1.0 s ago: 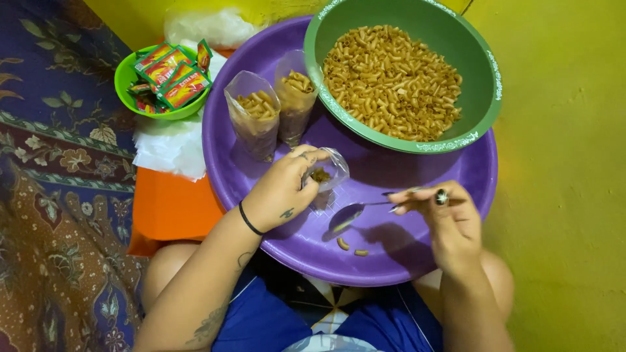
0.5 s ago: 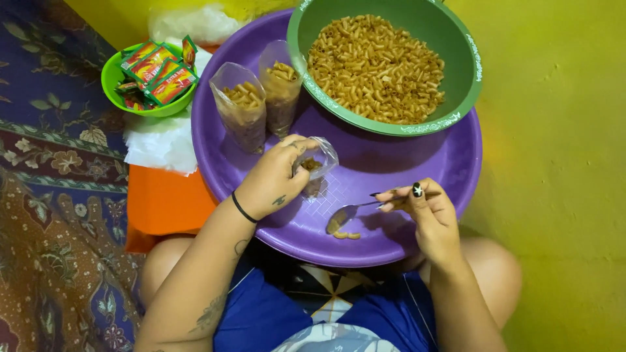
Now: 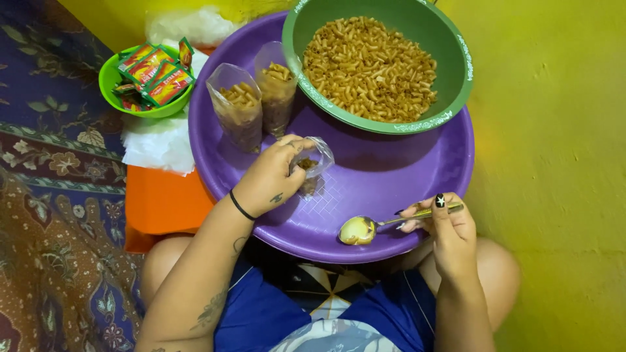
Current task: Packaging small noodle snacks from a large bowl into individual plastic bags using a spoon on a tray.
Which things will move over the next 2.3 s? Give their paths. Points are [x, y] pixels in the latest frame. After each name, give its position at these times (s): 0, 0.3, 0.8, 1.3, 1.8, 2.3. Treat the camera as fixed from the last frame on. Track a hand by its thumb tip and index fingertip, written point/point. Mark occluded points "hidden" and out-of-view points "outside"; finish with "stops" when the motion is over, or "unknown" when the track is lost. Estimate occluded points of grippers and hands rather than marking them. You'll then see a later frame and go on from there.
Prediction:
metal spoon: [381, 224] [379, 208] [337, 156] [332, 153] [329, 167] [342, 161]
partly filled clear plastic bag: [312, 165] [312, 165] [312, 163] [310, 160] [309, 179] [310, 177]
small noodle piece: [348, 240] [343, 226] hidden hidden hidden hidden
small noodle piece: [360, 241] [357, 228] hidden hidden hidden hidden
left hand: [295, 172]/[315, 147] [294, 171]/[315, 146] [295, 168]/[312, 144] [295, 166]/[308, 141] [304, 173]/[301, 162] [297, 163]/[300, 155]
right hand: [442, 200]/[426, 205] [445, 172]/[432, 181] [362, 130]/[358, 137] [357, 153]/[350, 148] [349, 160]/[346, 153] [372, 141]/[371, 133]

